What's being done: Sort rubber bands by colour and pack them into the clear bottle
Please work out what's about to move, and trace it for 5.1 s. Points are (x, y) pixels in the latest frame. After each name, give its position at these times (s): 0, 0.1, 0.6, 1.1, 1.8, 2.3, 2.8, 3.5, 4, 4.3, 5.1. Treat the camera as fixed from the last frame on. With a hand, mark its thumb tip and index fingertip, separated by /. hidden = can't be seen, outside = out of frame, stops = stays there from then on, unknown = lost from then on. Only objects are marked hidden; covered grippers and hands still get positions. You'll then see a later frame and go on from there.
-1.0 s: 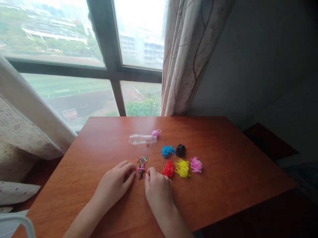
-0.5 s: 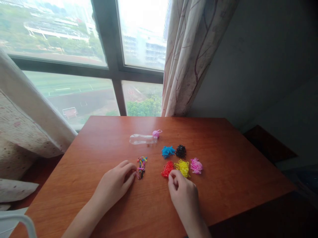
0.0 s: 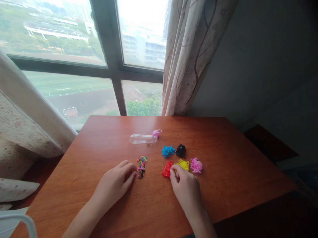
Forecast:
pink rubber band: hidden hidden hidden hidden hidden hidden (142, 172) (179, 171) (202, 168) stops
right hand: (174, 171)/(170, 172) (173, 172)/(169, 174) (154, 187)/(150, 191) (153, 187)/(150, 190) (147, 185)/(143, 178) (145, 182)/(142, 175) (145, 179)/(141, 173) (182, 175)/(178, 173) (205, 170)/(203, 170) (206, 171)/(203, 170) (173, 183)/(168, 182)

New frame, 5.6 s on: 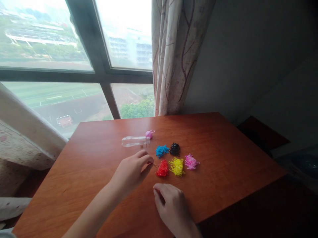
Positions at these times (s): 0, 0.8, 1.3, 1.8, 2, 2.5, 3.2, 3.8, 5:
black rubber band: (156, 166) (172, 148) hidden hidden hidden hidden hidden hidden hidden
pink rubber band: (136, 171) (136, 171) (136, 171) (136, 171) (136, 171) (137, 171) (144, 173) (175, 173) (198, 164)
left hand: (151, 163)/(152, 166) (169, 150)/(168, 150) (132, 164)/(133, 165) (130, 173)/(133, 173) (130, 173)/(133, 174) (131, 173)/(134, 175) (130, 172)/(135, 168) (130, 171)/(133, 172) (129, 172)/(130, 174)
right hand: (159, 190)/(153, 192) (159, 191)/(154, 195) (156, 191)/(151, 193) (147, 181)/(144, 182) (145, 176)/(142, 176) (142, 173)/(141, 174) (151, 178)/(148, 181) (177, 175)/(174, 178) (202, 167)/(200, 167)

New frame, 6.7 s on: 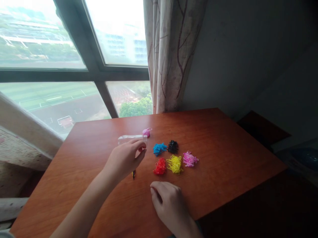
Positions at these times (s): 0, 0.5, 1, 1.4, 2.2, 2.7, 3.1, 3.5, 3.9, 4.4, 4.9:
yellow rubber band: hidden hidden (132, 177) (132, 178) (135, 179) (173, 171) (172, 171) (173, 171) (174, 174) (177, 177) (177, 177)
black rubber band: hidden hidden hidden hidden (134, 174) (134, 174) (134, 174) (133, 173) (134, 171) (156, 157) (173, 143)
left hand: (144, 150)/(144, 151) (127, 172)/(129, 172) (127, 175)/(130, 175) (126, 176)/(131, 177) (127, 175)/(130, 178) (128, 176)/(130, 177) (128, 175)/(131, 177) (128, 175)/(130, 176) (129, 174)/(131, 175) (151, 156)/(153, 158) (168, 148)/(169, 149)
right hand: (155, 189)/(150, 192) (142, 185)/(140, 185) (140, 178)/(137, 180) (140, 176)/(137, 177) (143, 181)/(139, 185) (175, 176)/(173, 175) (174, 174)/(172, 174) (175, 172)/(172, 175) (173, 175)/(169, 177) (156, 188)/(153, 195) (157, 188)/(153, 195)

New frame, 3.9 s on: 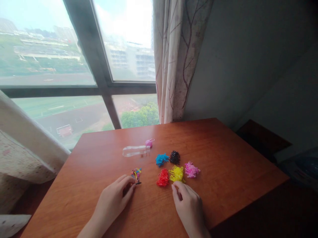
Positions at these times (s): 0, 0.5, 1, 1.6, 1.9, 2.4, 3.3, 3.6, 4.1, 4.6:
black rubber band: (138, 182) (160, 168) (175, 154) hidden hidden hidden hidden hidden hidden hidden
yellow rubber band: hidden hidden hidden hidden (134, 176) (135, 178) (136, 180) (136, 179) (170, 172) (177, 170)
left hand: (134, 185)/(135, 186) (155, 166)/(157, 169) (171, 158)/(171, 159) (137, 168)/(139, 169) (130, 177)/(132, 177) (130, 180)/(135, 181) (131, 182)/(133, 185) (130, 182)/(133, 182) (164, 176)/(164, 179) (172, 172)/(173, 176)
right hand: (176, 186)/(173, 189) (160, 200)/(157, 208) (161, 201)/(157, 207) (158, 202)/(156, 209) (153, 199)/(151, 205) (146, 194)/(142, 198) (147, 193)/(143, 199) (147, 195)/(144, 201) (145, 206)/(142, 212) (146, 208)/(141, 211)

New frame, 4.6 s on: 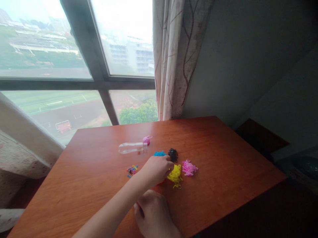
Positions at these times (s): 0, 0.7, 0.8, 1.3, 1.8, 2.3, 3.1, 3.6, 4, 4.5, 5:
pink rubber band: hidden (134, 172) (134, 172) (135, 173) (137, 176) (197, 168) (193, 168) hidden hidden hidden hidden
left hand: (169, 170)/(169, 174) (125, 173)/(126, 176) (125, 173)/(126, 177) (125, 174)/(127, 177) (125, 174)/(126, 177) (125, 174)/(126, 177) (125, 175)/(126, 178) (131, 173)/(127, 176) (127, 176)/(129, 177) (127, 171)/(130, 172) (130, 165)/(135, 162)
right hand: (141, 205)/(136, 208) (138, 191)/(135, 189) (139, 188)/(136, 188) (138, 176)/(138, 178) (142, 178)/(139, 181) (199, 170)/(199, 172) (195, 170)/(194, 170) (147, 191)/(143, 195) (146, 194)/(142, 198) stops

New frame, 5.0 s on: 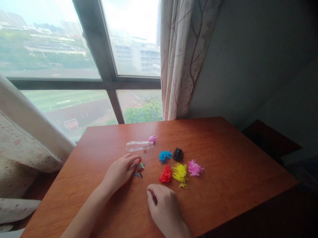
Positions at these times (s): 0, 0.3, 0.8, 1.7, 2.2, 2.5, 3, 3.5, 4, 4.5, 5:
red rubber band: (140, 160) (138, 162) (146, 166) (162, 178) hidden hidden hidden hidden hidden hidden hidden
blue rubber band: hidden hidden hidden hidden (140, 168) (140, 168) (141, 167) (148, 170) (168, 154) (167, 155) hidden
left hand: (137, 162)/(141, 160) (136, 163)/(137, 166) (143, 167)/(144, 170) (151, 169)/(153, 171) (135, 169)/(137, 169) (136, 167)/(138, 170) (137, 169)/(138, 170) (142, 172)/(146, 174) (137, 170)/(139, 172) (135, 174)/(139, 175) (134, 173)/(136, 177)
right hand: (153, 193)/(148, 196) (152, 193)/(148, 197) (153, 196)/(148, 200) (152, 199)/(147, 203) (152, 195)/(147, 199) (152, 195)/(147, 198) (152, 191)/(148, 194) (154, 170)/(152, 174) (171, 153)/(170, 155) (169, 161)/(166, 163) (152, 186)/(148, 192)

